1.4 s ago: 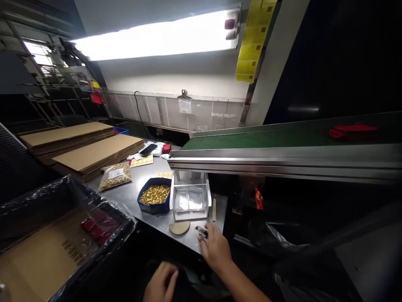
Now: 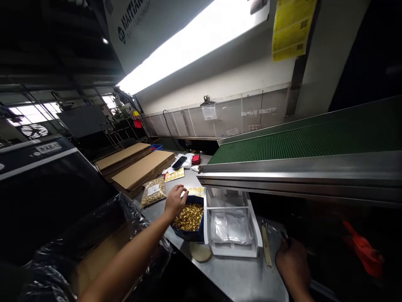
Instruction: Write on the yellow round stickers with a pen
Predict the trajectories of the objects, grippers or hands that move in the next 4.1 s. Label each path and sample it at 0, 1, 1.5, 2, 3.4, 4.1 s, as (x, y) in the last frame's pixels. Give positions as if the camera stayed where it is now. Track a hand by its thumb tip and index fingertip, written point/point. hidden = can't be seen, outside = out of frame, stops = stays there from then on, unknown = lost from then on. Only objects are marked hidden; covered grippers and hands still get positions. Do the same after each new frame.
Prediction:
sheet of yellow round stickers: (175, 174) (177, 172) (178, 171) (190, 243) outside outside
black and clear pen: (286, 238) (291, 240) (286, 236) (304, 259) outside (286, 285)
right hand: (285, 240)/(288, 239) (283, 237)/(289, 237) (287, 239)/(287, 237) (297, 254)/(296, 258) outside/(292, 296) (263, 272)/(261, 273)

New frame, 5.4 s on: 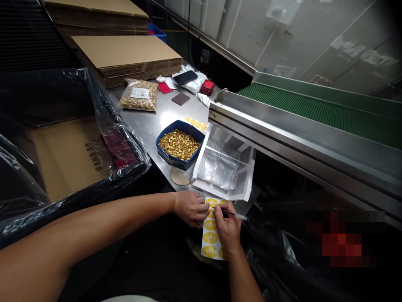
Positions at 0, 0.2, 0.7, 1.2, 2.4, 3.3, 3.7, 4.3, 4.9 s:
black and clear pen: (230, 213) (232, 218) (232, 217) (227, 214) (237, 224) (231, 225) (232, 223) (245, 227) (232, 232)
right hand: (217, 208)/(217, 210) (219, 208)/(218, 208) (217, 208)/(217, 210) (215, 208)/(216, 210) (222, 215)/(221, 217) (218, 216)/(218, 221) (219, 216)/(220, 221) (227, 215)/(227, 215) (218, 222)/(219, 226)

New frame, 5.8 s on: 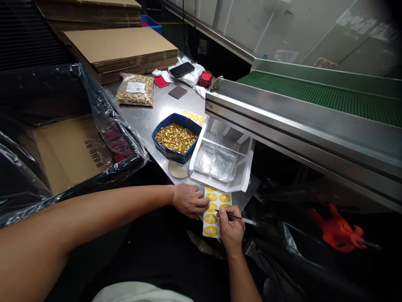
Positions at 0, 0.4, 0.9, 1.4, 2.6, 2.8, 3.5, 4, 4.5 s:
black and clear pen: (237, 218) (233, 209) (245, 218) (232, 226) (242, 233) (235, 240) (233, 238) (232, 237) (253, 232)
left hand: (199, 220)/(208, 207) (199, 220)/(207, 205) (198, 220)/(205, 211) (198, 218)/(206, 213) (198, 215)/(205, 214) (198, 215)/(206, 217) (197, 215)/(205, 219) (198, 216)/(205, 220) (195, 219)/(200, 222)
right hand: (222, 209)/(221, 213) (221, 201)/(220, 205) (227, 206)/(227, 207) (216, 217)/(217, 220) (224, 221)/(223, 224) (219, 228)/(219, 232) (216, 228)/(216, 232) (217, 227)/(217, 231) (235, 217)/(233, 218)

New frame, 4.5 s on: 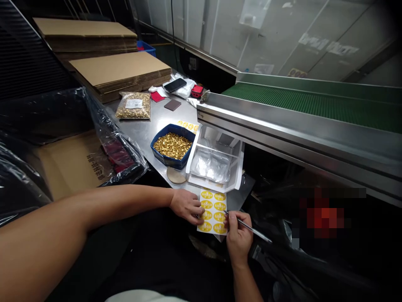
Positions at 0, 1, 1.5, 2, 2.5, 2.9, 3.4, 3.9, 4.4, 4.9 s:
sheet of yellow round stickers: (212, 212) (207, 219) (208, 220) (207, 219) (208, 218) (208, 218) stops
black and clear pen: (248, 226) (228, 234) (237, 217) (233, 204) (228, 205) (228, 206) (230, 204) (235, 211) stops
left hand: (194, 221)/(200, 223) (205, 204)/(208, 192) (204, 212)/(208, 200) stops
right hand: (231, 214)/(230, 216) (218, 219)/(218, 212) (222, 208)/(222, 204) (221, 199)/(220, 201) (218, 200)/(217, 202) (218, 200)/(217, 203) (220, 200)/(219, 202) (222, 205)/(222, 207) stops

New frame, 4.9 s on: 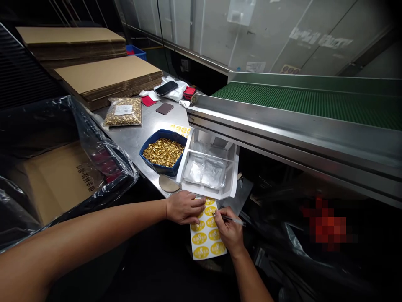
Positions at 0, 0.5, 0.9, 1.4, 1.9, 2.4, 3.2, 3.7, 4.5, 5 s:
black and clear pen: (229, 220) (233, 219) (236, 236) (232, 235) (230, 235) (231, 234) (243, 245) (244, 252) (234, 246) (235, 244)
left hand: (199, 224)/(206, 207) (199, 224)/(206, 207) (199, 226)/(205, 206) (199, 226)/(206, 207) (199, 225)/(206, 207) (199, 224)/(206, 207) (197, 232)/(201, 215) (205, 267)/(209, 236) stops
right hand: (216, 213)/(217, 217) (220, 213)/(220, 218) (222, 226)/(220, 228) (218, 226)/(218, 231) (217, 226)/(218, 232) (218, 226)/(219, 232) (228, 232)/(226, 232) (226, 240)/(226, 238) (219, 238)/(219, 243) (220, 238)/(220, 242)

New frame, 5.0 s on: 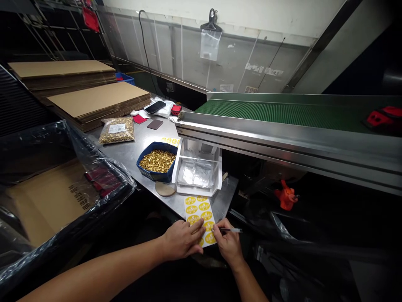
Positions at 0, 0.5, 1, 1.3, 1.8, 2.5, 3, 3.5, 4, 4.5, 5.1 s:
black and clear pen: (227, 230) (235, 238) (234, 239) (231, 240) (229, 239) (233, 241) (231, 238) (245, 243) (232, 271) (218, 281) (198, 296)
left hand: (202, 254)/(205, 229) (205, 255)/(205, 229) (203, 244)/(204, 226) (207, 246)/(204, 227) (203, 238)/(204, 227) (203, 238)/(204, 229) (203, 238)/(203, 229) (204, 239)/(204, 231) (190, 240)/(196, 241) (171, 249)/(174, 245) (175, 258)/(180, 257)
right hand: (214, 227)/(215, 232) (221, 230)/(219, 232) (220, 234)/(219, 240) (217, 235)/(217, 240) (215, 235)/(217, 241) (218, 236)/(217, 242) (216, 236)/(217, 242) (231, 235)/(229, 242) (215, 263)/(216, 270) unknown

